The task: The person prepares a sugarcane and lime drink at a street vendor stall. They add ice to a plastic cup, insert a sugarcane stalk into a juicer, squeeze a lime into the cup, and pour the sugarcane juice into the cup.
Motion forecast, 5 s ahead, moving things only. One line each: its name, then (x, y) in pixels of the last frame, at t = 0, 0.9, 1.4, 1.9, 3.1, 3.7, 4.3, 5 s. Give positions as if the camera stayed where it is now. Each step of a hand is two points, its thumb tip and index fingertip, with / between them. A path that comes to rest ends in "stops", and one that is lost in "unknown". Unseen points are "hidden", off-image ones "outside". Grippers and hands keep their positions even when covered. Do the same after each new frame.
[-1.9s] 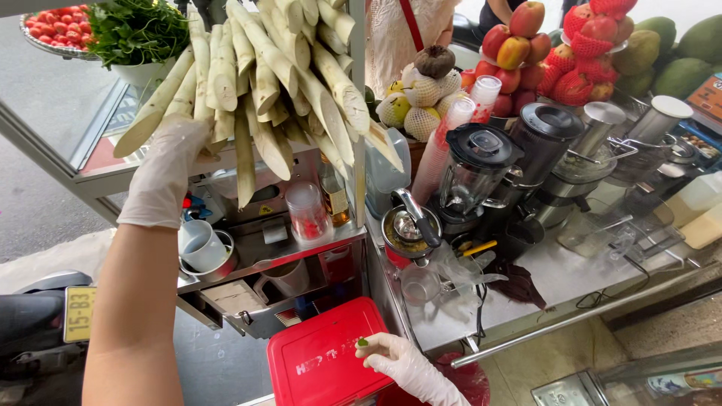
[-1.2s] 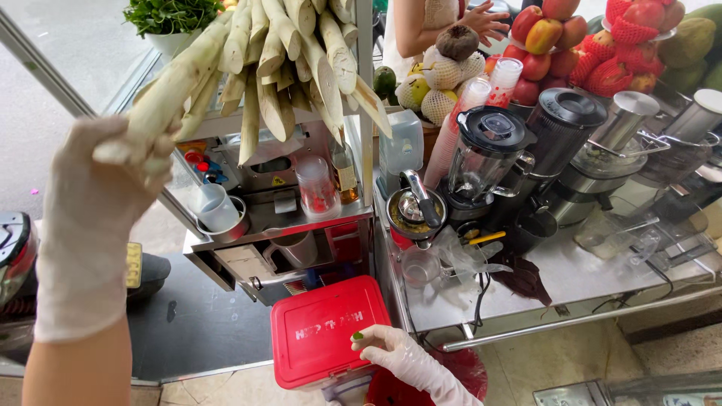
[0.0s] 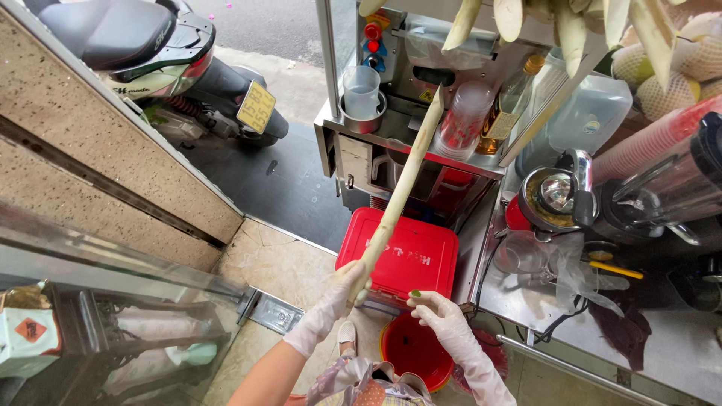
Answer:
slender peeled sugarcane stalk: (400, 194) (414, 128) (405, 124) (398, 120) (399, 124) (415, 124) stops
small green lime piece: (415, 294) (471, 189) hidden hidden hidden (533, 251) (603, 326) (600, 360)
short stack of red-printed plastic cups: (464, 120) (464, 120) (464, 120) (464, 120) (453, 129) (475, 247) (532, 290) (535, 328)
translucent plastic juicer cover: (449, 47) (449, 47) (427, 45) hidden hidden hidden hidden hidden
left hand: (359, 263)/(368, 271) (417, 161)/(407, 173) (405, 160)/(408, 164) (398, 153)/(401, 159) (394, 158)/(391, 168) (457, 212)/(454, 212) (532, 246)/(535, 245) (536, 288)/(534, 294)
right hand: (419, 308)/(413, 296) (470, 204)/(468, 192) (446, 43)/(454, 34) (457, 8)/outside (443, 109)/(475, 73) (501, 250)/(531, 249) (554, 323)/(602, 332) (581, 366)/(592, 360)

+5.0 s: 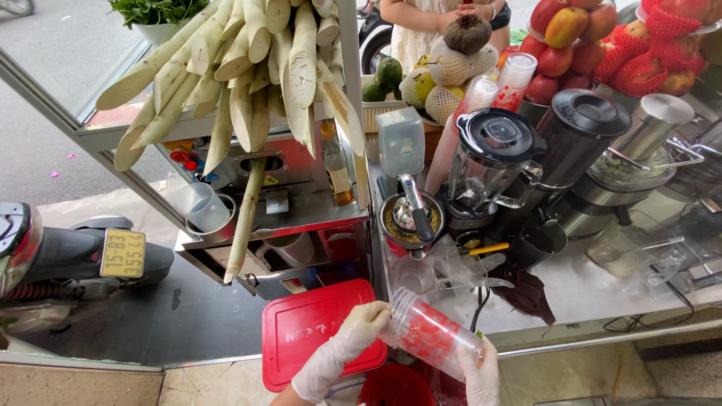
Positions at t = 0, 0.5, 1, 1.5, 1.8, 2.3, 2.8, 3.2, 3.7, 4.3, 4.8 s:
small green lime piece: (478, 335) (514, 327) (463, 256) hidden hidden hidden hidden hidden hidden (320, 397) (320, 397)
short stack of red-printed plastic cups: (433, 334) (477, 336) (420, 272) (283, 211) stops
wide clear plastic cup with red print: hidden (415, 276) (329, 307) outside outside outside (237, 399) (242, 400) (242, 396) (241, 394) (297, 336)
red cooler lid: (322, 333) (322, 333) (322, 333) (322, 333) (309, 344) (293, 316) (285, 285) stops
metal ice scoop: hidden hidden hidden hidden hidden (296, 355) (345, 359) (341, 362) (347, 337) (318, 366) hidden
left hand: (387, 314)/(391, 318) (390, 286)/(393, 278) (312, 322)/(308, 319) outside outside outside/(217, 399) outside/(240, 370) outside/(243, 373) outside/(243, 373) outside/(241, 370) (299, 370)/(263, 315)
right hand: (464, 352)/(478, 336) (529, 343)/(499, 323) (456, 284)/(466, 257) (274, 216)/(270, 184) (303, 365)/(317, 371) (317, 341)/(320, 330) (340, 341)/(357, 342) (341, 351)/(348, 353) (345, 337)/(349, 336) (318, 355)/(322, 358) (337, 331)/(317, 324)

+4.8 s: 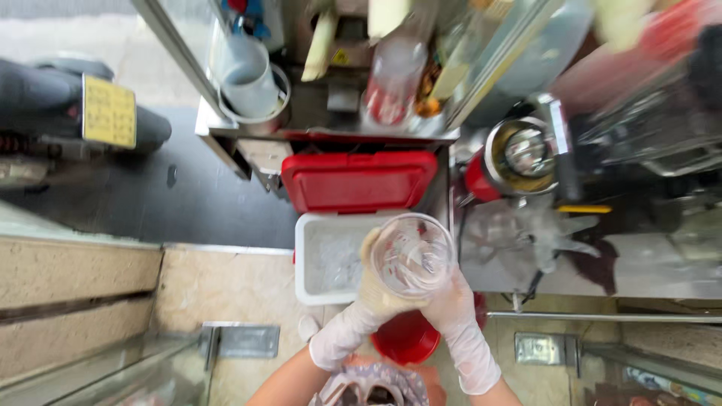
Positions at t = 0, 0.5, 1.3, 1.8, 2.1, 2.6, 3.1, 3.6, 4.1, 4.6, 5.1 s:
wide clear plastic cup with red print: (413, 258) (698, 265) (435, 274) outside outside outside outside (504, 121) (416, 30) hidden hidden
left hand: (427, 302)/(375, 228) (501, 299)/(450, 234) (465, 345)/(381, 267) (482, 330)/(439, 255) (534, 332)/(508, 263) (583, 355)/(581, 321) (589, 346)/(585, 342) (457, 260)/(439, 199) (412, 115)/(381, 49) (450, 231)/(412, 183) (505, 251)/(461, 193)
right hand: (460, 260)/(424, 243) outside (505, 287)/(461, 267) outside outside outside outside (523, 156)/(615, 116) (509, 99)/(541, 49) outside outside

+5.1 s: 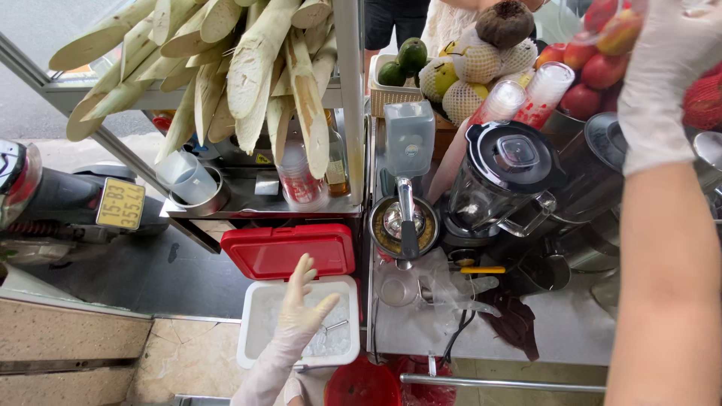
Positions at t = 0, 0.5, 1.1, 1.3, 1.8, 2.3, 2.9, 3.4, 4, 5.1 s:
tall clear plastic cup with red print: (592, 25) (292, 319) (230, 319) (216, 352) (226, 366) (295, 346) (365, 364) (351, 358) (273, 350) (248, 397)
left hand: (337, 300)/(307, 255) (240, 313)/(243, 289) (210, 315)/(199, 295) (205, 344)/(198, 325) (233, 377)/(221, 341) (301, 375)/(287, 317) (364, 404)/(363, 333) (357, 393)/(349, 326) (284, 373)/(258, 329) outside/(237, 377)
right hand: outside/(628, 5) (326, 367)/(354, 311) (290, 332)/(307, 311) (321, 319)/(330, 317) (292, 348)/(297, 338) (375, 356)/(403, 328) (383, 392)/(393, 358) (382, 375)/(391, 346) (351, 358)/(360, 341) (342, 399)/(352, 387)

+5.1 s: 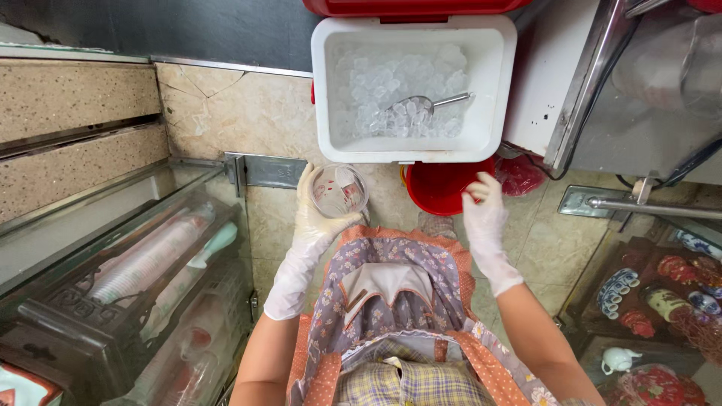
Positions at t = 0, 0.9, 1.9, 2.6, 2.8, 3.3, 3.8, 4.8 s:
tall clear plastic cup with red print: (340, 192) (330, 195) (369, 145) (318, 171) (316, 182) (330, 179) (393, 115) (330, 141)
red cooler lid: (415, 6) (415, 6) (415, 6) (415, 6) (415, 6) (415, 6) (415, 6) outside
metal ice scoop: (422, 106) (460, 115) (443, 109) (414, 111) (406, 122) (445, 111) (510, 74) (399, 100)
left hand: (360, 218)/(317, 165) (346, 215)/(306, 167) (413, 152)/(396, 98) (349, 188)/(297, 141) (340, 192)/(292, 155) (378, 171)/(342, 127) (410, 145)/(369, 85) (346, 179)/(310, 113)
right hand: (459, 190)/(474, 177) (471, 101)/(487, 99) (468, 100)/(474, 94) (418, 90)/(425, 90) (416, 102)/(417, 103) (471, 81)/(458, 83) (560, 57)/(552, 53) (452, 33)/outside

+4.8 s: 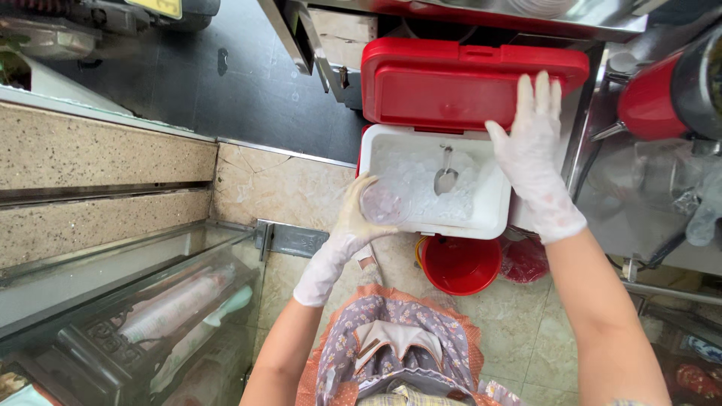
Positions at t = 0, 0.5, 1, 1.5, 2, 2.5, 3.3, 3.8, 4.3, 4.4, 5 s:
tall clear plastic cup with red print: (382, 202) (501, 303) outside outside stops
red cooler lid: (469, 85) (452, 187) stops
thick peeled sugarcane stalk: hidden hidden hidden hidden hidden hidden hidden hidden (466, 355) (489, 306) (570, 134)
left hand: (395, 233)/(374, 178) (503, 342)/(491, 268) (620, 303)/(614, 239) outside outside unknown
right hand: (488, 132)/(525, 81) (527, 287)/(524, 255) outside (489, 273)/(480, 240) (473, 231)/(473, 198) (474, 252)/(473, 210) (545, 264)/(551, 224) (518, 255)/(521, 209) (613, 312)/(685, 217) outside/(608, 244) (585, 295)/(571, 263)

